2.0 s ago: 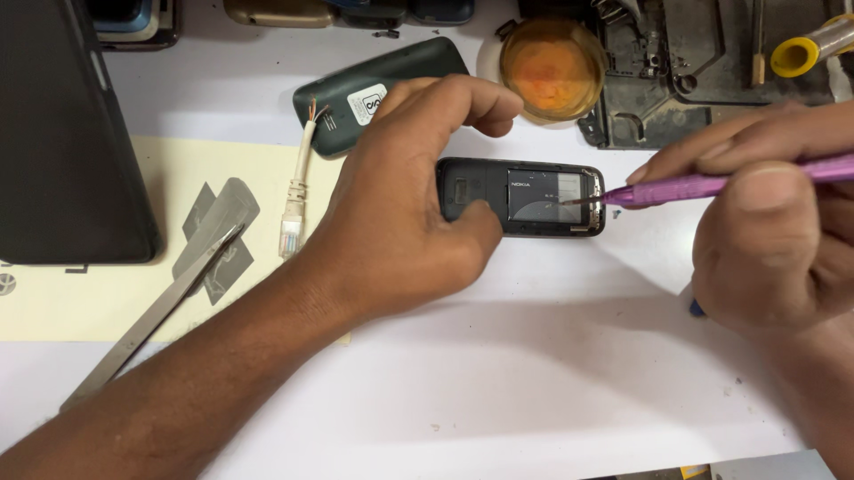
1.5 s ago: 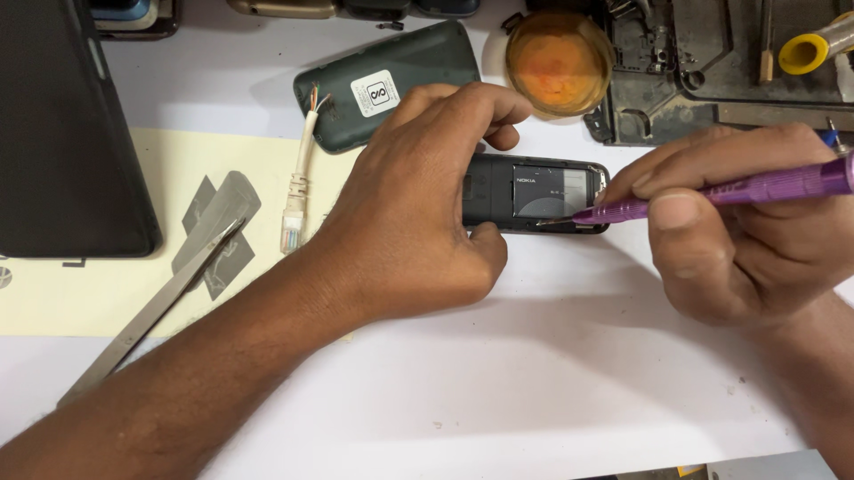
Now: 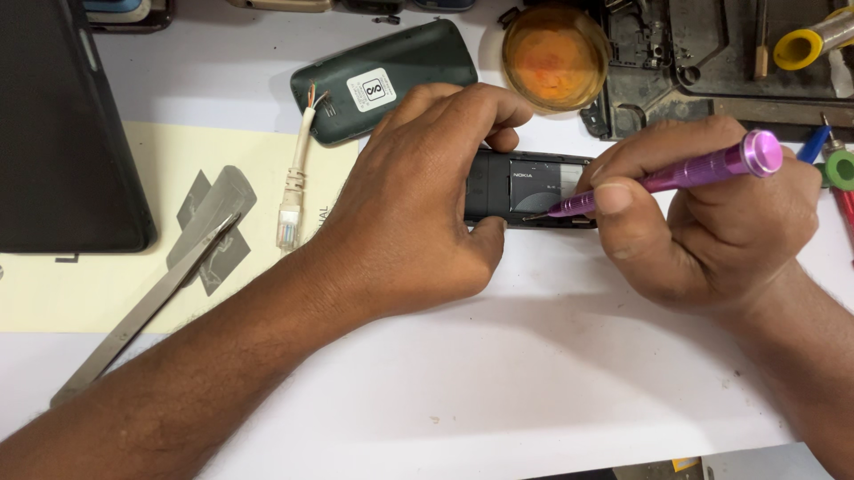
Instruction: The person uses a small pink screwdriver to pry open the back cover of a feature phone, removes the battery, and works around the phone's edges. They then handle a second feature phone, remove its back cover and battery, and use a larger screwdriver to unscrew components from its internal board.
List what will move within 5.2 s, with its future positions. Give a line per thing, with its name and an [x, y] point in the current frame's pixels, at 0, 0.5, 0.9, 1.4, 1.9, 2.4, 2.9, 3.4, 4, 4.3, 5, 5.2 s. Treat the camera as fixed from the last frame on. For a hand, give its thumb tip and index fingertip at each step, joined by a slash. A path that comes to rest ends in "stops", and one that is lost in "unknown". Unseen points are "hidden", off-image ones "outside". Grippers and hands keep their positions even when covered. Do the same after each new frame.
pink screwdriver: [660, 181] [666, 180] [658, 181] [641, 169] [636, 171] [636, 180] [654, 186] [637, 186] [644, 181] [642, 186] [637, 195] [631, 182]
black feature phone: [520, 189] [520, 190] [521, 191] [509, 198] [514, 201] [511, 206] [523, 192] [517, 202] [517, 204] [516, 206] stops
left hand: [487, 224]/[525, 129] [488, 226]/[523, 130] [490, 228]/[525, 132] [566, 225]/[540, 202] [568, 232]/[559, 205] [574, 233]/[560, 209] [498, 225]/[542, 158] [535, 233]/[540, 210] [553, 244]/[547, 213] [563, 242]/[551, 213] [564, 244]/[551, 217] [566, 235]/[557, 205]
right hand: [602, 174]/[630, 162] [607, 171]/[635, 164] [601, 176]/[624, 164] [557, 188]/[611, 167] [596, 193]/[622, 161] [586, 208]/[587, 162] [568, 203]/[629, 188] [590, 211]/[589, 171] [559, 205]/[624, 184] [596, 209]/[589, 176] [568, 217]/[600, 177] [584, 206]/[583, 174]

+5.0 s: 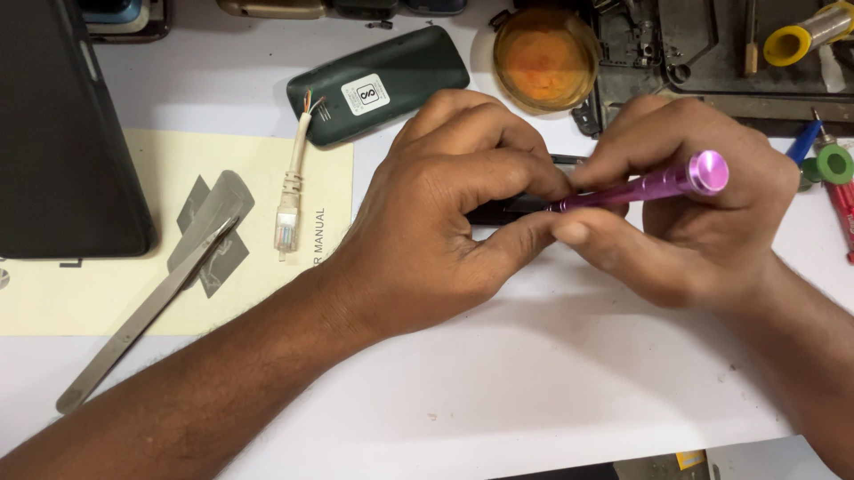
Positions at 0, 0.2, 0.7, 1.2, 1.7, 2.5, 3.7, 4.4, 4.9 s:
pink screwdriver: [627, 192] [622, 179] [620, 184] [620, 189] [619, 181] [639, 163] [646, 170] [619, 182] [627, 179]
black feature phone: [504, 208] [504, 203] [507, 207] [514, 206] [513, 205] [511, 205] [512, 206] [518, 190] [518, 190]
left hand: [557, 241]/[543, 216] [558, 232]/[550, 203] [556, 232]/[543, 211] [571, 238]/[563, 205] [572, 232]/[568, 200] [577, 225]/[575, 196] [572, 225]/[567, 200] [486, 229]/[512, 130] [488, 230]/[511, 136]
right hand: [560, 215]/[591, 175] [576, 204]/[574, 172] [559, 213]/[584, 173] [650, 194]/[665, 145] [650, 187]/[654, 134] [611, 184]/[673, 142] [603, 191]/[681, 162] [614, 197]/[633, 154] [597, 203]/[657, 166]

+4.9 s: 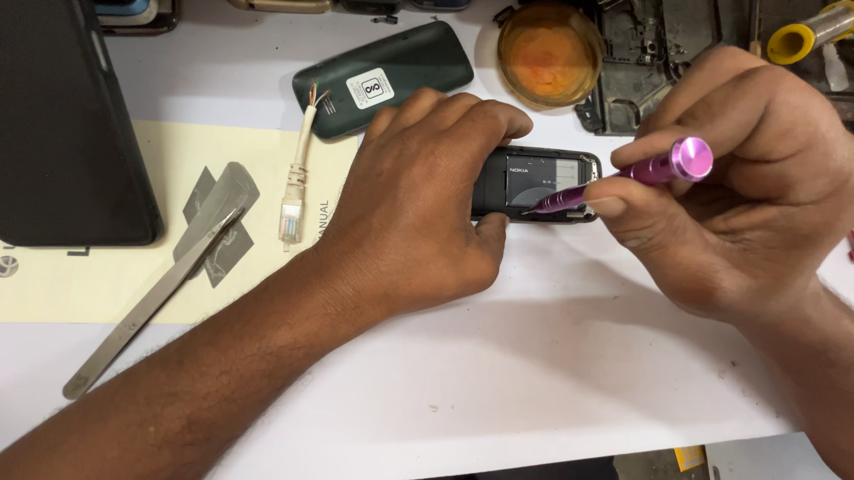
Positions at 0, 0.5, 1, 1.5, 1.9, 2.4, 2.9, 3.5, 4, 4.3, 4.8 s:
pink screwdriver: [630, 173] [632, 172] [723, 82] [669, 127] [727, 102] [747, 71] outside [602, 176] [643, 139] [661, 137] [614, 171]
black feature phone: [520, 185] [520, 185] [519, 185] [519, 185] [516, 195] [516, 195] [516, 195] [516, 195] [516, 195] [517, 213] [510, 205]
dark green phone back cover: [383, 80] [383, 80] [383, 80] [383, 80] [383, 80] [404, 49] [530, 40] [511, 156] [539, 145] [561, 158] [519, 195]
left hand: [490, 226]/[515, 131] [486, 223]/[513, 138] [494, 229]/[511, 135] [494, 228]/[513, 127] [475, 166]/[472, 106] [374, 94]/[361, 92] [486, 69]/[480, 69] [489, 131]/[490, 97] [538, 179]/[493, 41] [465, 262]/[486, 88] [420, 265]/[463, 99]
right hand: [600, 198]/[659, 161] [589, 186]/[665, 164] [810, 51]/[748, 84] [704, 106]/[714, 106] [784, 86]/[750, 92] [824, 56]/[761, 77] [807, 42]/[777, 35] [546, 197]/[566, 95] [595, 197]/[603, 99] [624, 204]/[617, 116] [590, 233]/[571, 153]

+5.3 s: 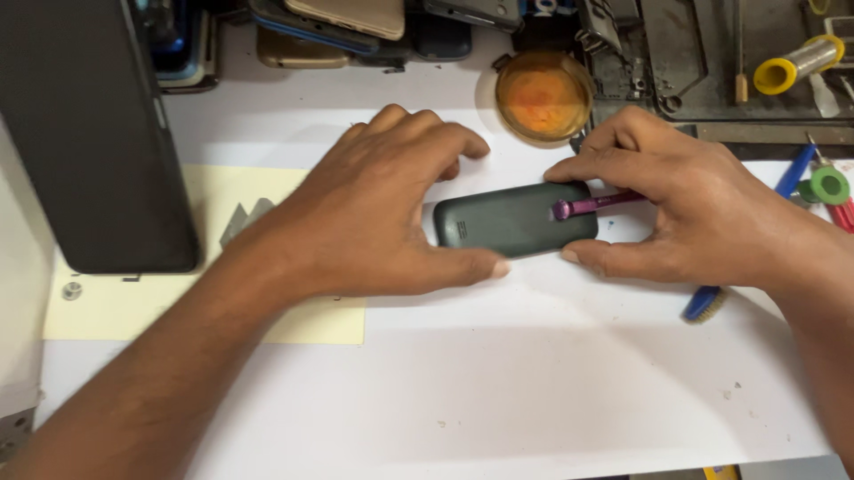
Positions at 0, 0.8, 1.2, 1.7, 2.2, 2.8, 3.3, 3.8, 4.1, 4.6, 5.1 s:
pink screwdriver: [603, 203] [610, 214] [604, 216] [585, 229] [602, 211] [678, 169] [618, 206] [625, 189] [622, 178] [642, 206] [647, 195]
black feature phone: [514, 227] [535, 197] [527, 200] [520, 203] [526, 185] [552, 173] [531, 189] [524, 186] [523, 199] [529, 190] [536, 192]
dark green phone back cover: [515, 219] [535, 215] [529, 216] [522, 216] [525, 198] [551, 180] [534, 169] [523, 166] [526, 173] [532, 185] [539, 199]
left hand: [482, 278]/[470, 164] [492, 240]/[501, 204] [502, 236]/[505, 201] [501, 234]/[498, 205] [501, 201]/[504, 181] [526, 209]/[517, 166] [509, 193]/[513, 175] [501, 187]/[507, 172] [522, 244]/[511, 147] [528, 232]/[532, 146] [538, 222]/[548, 174]
right hand: [580, 255]/[560, 180] [581, 239]/[564, 201] [556, 231]/[555, 195] [548, 231]/[547, 203] [555, 210]/[547, 163] [625, 162]/[583, 143] [563, 189]/[563, 153] [570, 178]/[562, 156] [574, 168]/[558, 165] [581, 191]/[558, 142] [585, 187]/[552, 172]

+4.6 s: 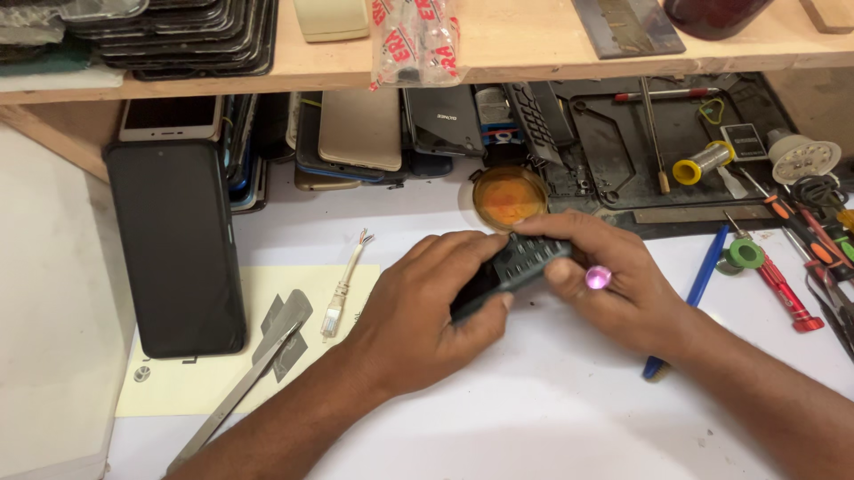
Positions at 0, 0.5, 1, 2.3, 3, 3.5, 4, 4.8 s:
pink screwdriver: [598, 277] [598, 269] [633, 228] [633, 225] [571, 250] [573, 260] [576, 256] [567, 280]
black feature phone: [504, 271] [508, 272] [519, 245] [527, 246] [496, 260] [498, 275] [500, 281] [514, 284]
dark green phone back cover: [506, 267] [511, 277] [519, 245] [527, 241] hidden hidden hidden [514, 289]
left hand: [506, 304]/[502, 237] [512, 296]/[517, 257] [482, 265]/[478, 226] [498, 276]/[498, 230] [473, 262]/[464, 247] [477, 311]/[474, 255] [479, 314]/[477, 254] [503, 280]/[500, 265]
right hand: [548, 268]/[526, 231] [547, 266]/[524, 255] [587, 210]/[561, 239] [585, 221]/[552, 222] [538, 253]/[566, 266] [536, 253]/[571, 277] [536, 243]/[567, 268] [535, 292]/[526, 263]

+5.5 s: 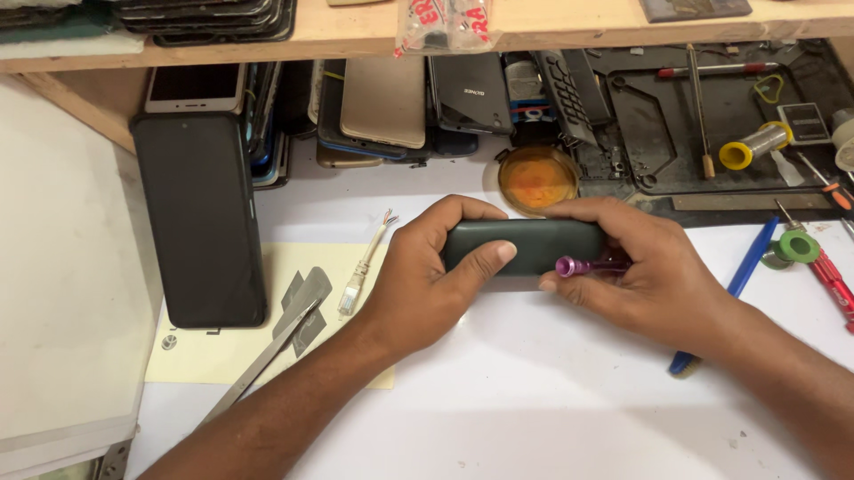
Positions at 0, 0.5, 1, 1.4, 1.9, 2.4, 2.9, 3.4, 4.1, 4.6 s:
pink screwdriver: [587, 267] [582, 279] [579, 266] [588, 271] [588, 265] [599, 253] [611, 276] [616, 274] [630, 210] [582, 148]
black feature phone: [523, 248] [524, 252] [507, 263] [504, 259] [512, 270] [521, 264] [521, 263] [532, 269] [490, 258] [489, 256]
dark green phone back cover: [523, 248] [524, 252] [508, 260] [504, 259] [512, 270] [521, 264] [521, 263] hidden hidden hidden
left hand: [507, 254]/[500, 231] [504, 288]/[503, 206] [506, 283]/[491, 221] [487, 275]/[481, 251] [504, 304]/[488, 236] [524, 302]/[511, 224] [522, 292]/[517, 239] [525, 285]/[515, 257] [461, 209]/[465, 235] [469, 205]/[465, 233]
right hand: [550, 288]/[552, 216] [543, 283]/[546, 228] [547, 260]/[535, 226] [552, 261]/[544, 236] [547, 255]/[548, 251] [550, 275]/[538, 229] [554, 274]/[546, 237] [567, 251]/[573, 264] [590, 190]/[602, 188] [568, 137]/[591, 102]

